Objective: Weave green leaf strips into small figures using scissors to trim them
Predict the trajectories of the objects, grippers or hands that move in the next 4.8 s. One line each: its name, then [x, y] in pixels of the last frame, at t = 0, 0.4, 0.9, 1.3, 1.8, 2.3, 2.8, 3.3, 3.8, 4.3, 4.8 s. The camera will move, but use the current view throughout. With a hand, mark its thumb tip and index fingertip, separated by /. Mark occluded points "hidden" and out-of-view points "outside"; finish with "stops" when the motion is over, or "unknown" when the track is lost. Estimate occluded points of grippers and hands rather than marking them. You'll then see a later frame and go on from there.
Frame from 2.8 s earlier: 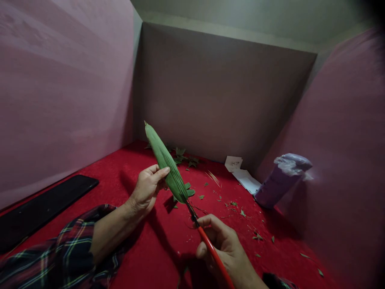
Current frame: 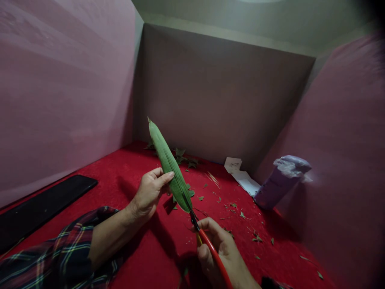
long green leaf: [170, 166] [172, 169] [172, 170] [174, 171] [175, 173] [176, 174] [178, 177] [179, 179] stops
left hand: [177, 174]/[176, 176] [178, 176]/[177, 179] [178, 176]/[178, 179] [180, 178]/[180, 181] [180, 180]/[179, 184] [182, 180]/[180, 185] [185, 183]/[185, 185] stops
right hand: [199, 245]/[195, 235] [202, 249]/[193, 236] [198, 244]/[198, 236] [202, 250]/[194, 237] [197, 243]/[196, 235] [200, 249]/[195, 236] [197, 241]/[197, 237] [201, 247]/[196, 239] [196, 242]/[197, 223] [200, 247]/[196, 224] [201, 246]/[194, 225]

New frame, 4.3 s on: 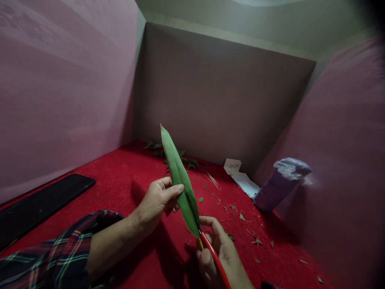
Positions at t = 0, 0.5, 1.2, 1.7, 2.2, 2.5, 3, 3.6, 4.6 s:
long green leaf: [180, 181] [181, 181] [180, 181] [181, 183] [180, 179] [179, 177] [183, 181] [184, 185] [187, 191]
left hand: [186, 186]/[186, 189] [185, 184]/[186, 189] [186, 185]/[185, 190] [185, 185]/[185, 191] [185, 183]/[184, 188] [183, 181]/[183, 184] [189, 188]/[189, 192] [190, 190]/[191, 196] [194, 196]/[195, 201]
right hand: [202, 251]/[196, 226] [202, 249]/[194, 227] [206, 253]/[194, 228] [210, 255]/[193, 227] [216, 252]/[192, 228] [220, 251]/[190, 229] [216, 247]/[193, 224] [208, 247]/[195, 221] [209, 243]/[194, 226]

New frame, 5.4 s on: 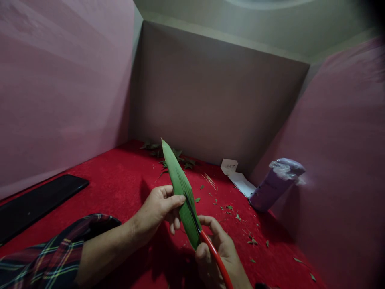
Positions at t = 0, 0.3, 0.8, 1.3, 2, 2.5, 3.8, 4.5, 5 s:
long green leaf: [183, 193] [183, 194] [183, 197] [184, 200] [186, 201] [186, 204] [188, 211] [187, 212] [190, 214]
left hand: [188, 196]/[191, 198] [188, 197]/[192, 199] [183, 192]/[185, 197] [187, 195]/[188, 201] [190, 199]/[191, 206] [187, 193]/[190, 199] [189, 198]/[190, 204] [187, 198]/[189, 202] [191, 202]/[191, 209]
right hand: [199, 248]/[194, 226] [199, 247]/[195, 226] [199, 246]/[192, 226] [207, 250]/[189, 227] [202, 245]/[192, 222] [200, 244]/[193, 224] [199, 243]/[193, 225] [200, 246]/[192, 226] [201, 243]/[193, 225]

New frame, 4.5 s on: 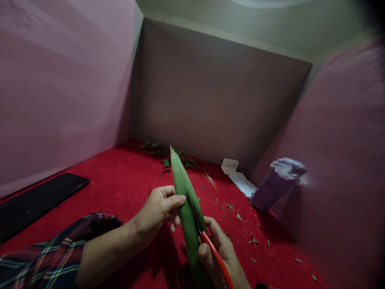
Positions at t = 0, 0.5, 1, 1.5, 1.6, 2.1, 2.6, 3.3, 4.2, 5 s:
long green leaf: [188, 211] [191, 214] [189, 214] [188, 214] [188, 214] [188, 215] [189, 216] [191, 217] [190, 218] [190, 222]

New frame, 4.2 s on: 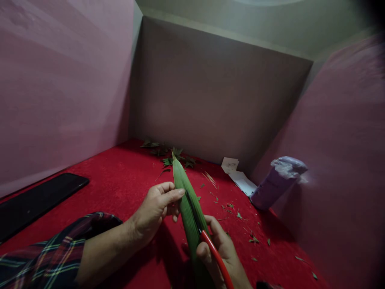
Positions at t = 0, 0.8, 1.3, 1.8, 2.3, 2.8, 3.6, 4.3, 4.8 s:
long green leaf: [190, 217] [190, 221] [190, 223] [189, 222] [188, 223] [189, 224] [191, 226] [190, 226] [191, 231]
left hand: [185, 190]/[186, 197] [189, 196]/[190, 202] [190, 199]/[191, 203] [188, 196]/[189, 200] [186, 194]/[186, 198] [188, 197]/[189, 200] [194, 204]/[190, 212] [188, 197]/[186, 203] [195, 206]/[187, 212]
right hand: [199, 244]/[194, 224] [201, 243]/[193, 224] [201, 242]/[194, 223] [209, 249]/[191, 228] [205, 249]/[189, 228] [201, 247]/[190, 228] [202, 240]/[194, 222] [200, 245]/[192, 226] [202, 239]/[194, 223]

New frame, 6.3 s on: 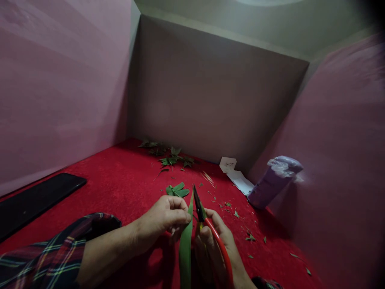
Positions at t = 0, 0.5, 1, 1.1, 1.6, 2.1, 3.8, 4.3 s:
long green leaf: [185, 245] [188, 242] [190, 242] [190, 242] [190, 234] [191, 241] [198, 229] [228, 236]
red and yellow scissors: [204, 225] [217, 215] [225, 181] [223, 170] [227, 138] [245, 120] hidden [239, 182]
narrow green leaf strip: hidden hidden [238, 241] [233, 229] [236, 176] [255, 146] [247, 176] [247, 176]
left hand: [194, 219]/[187, 221] [192, 202]/[182, 206] [197, 206]/[192, 213] [195, 205]/[191, 212] [195, 201]/[187, 208] [196, 198]/[186, 207] [194, 177]/[191, 178] [223, 199]/[218, 202]
right hand: [204, 225]/[199, 216] [219, 204]/[207, 214] [232, 170]/[217, 175] [228, 159]/[217, 166] [230, 124]/[222, 133] [264, 98]/[236, 113] unknown

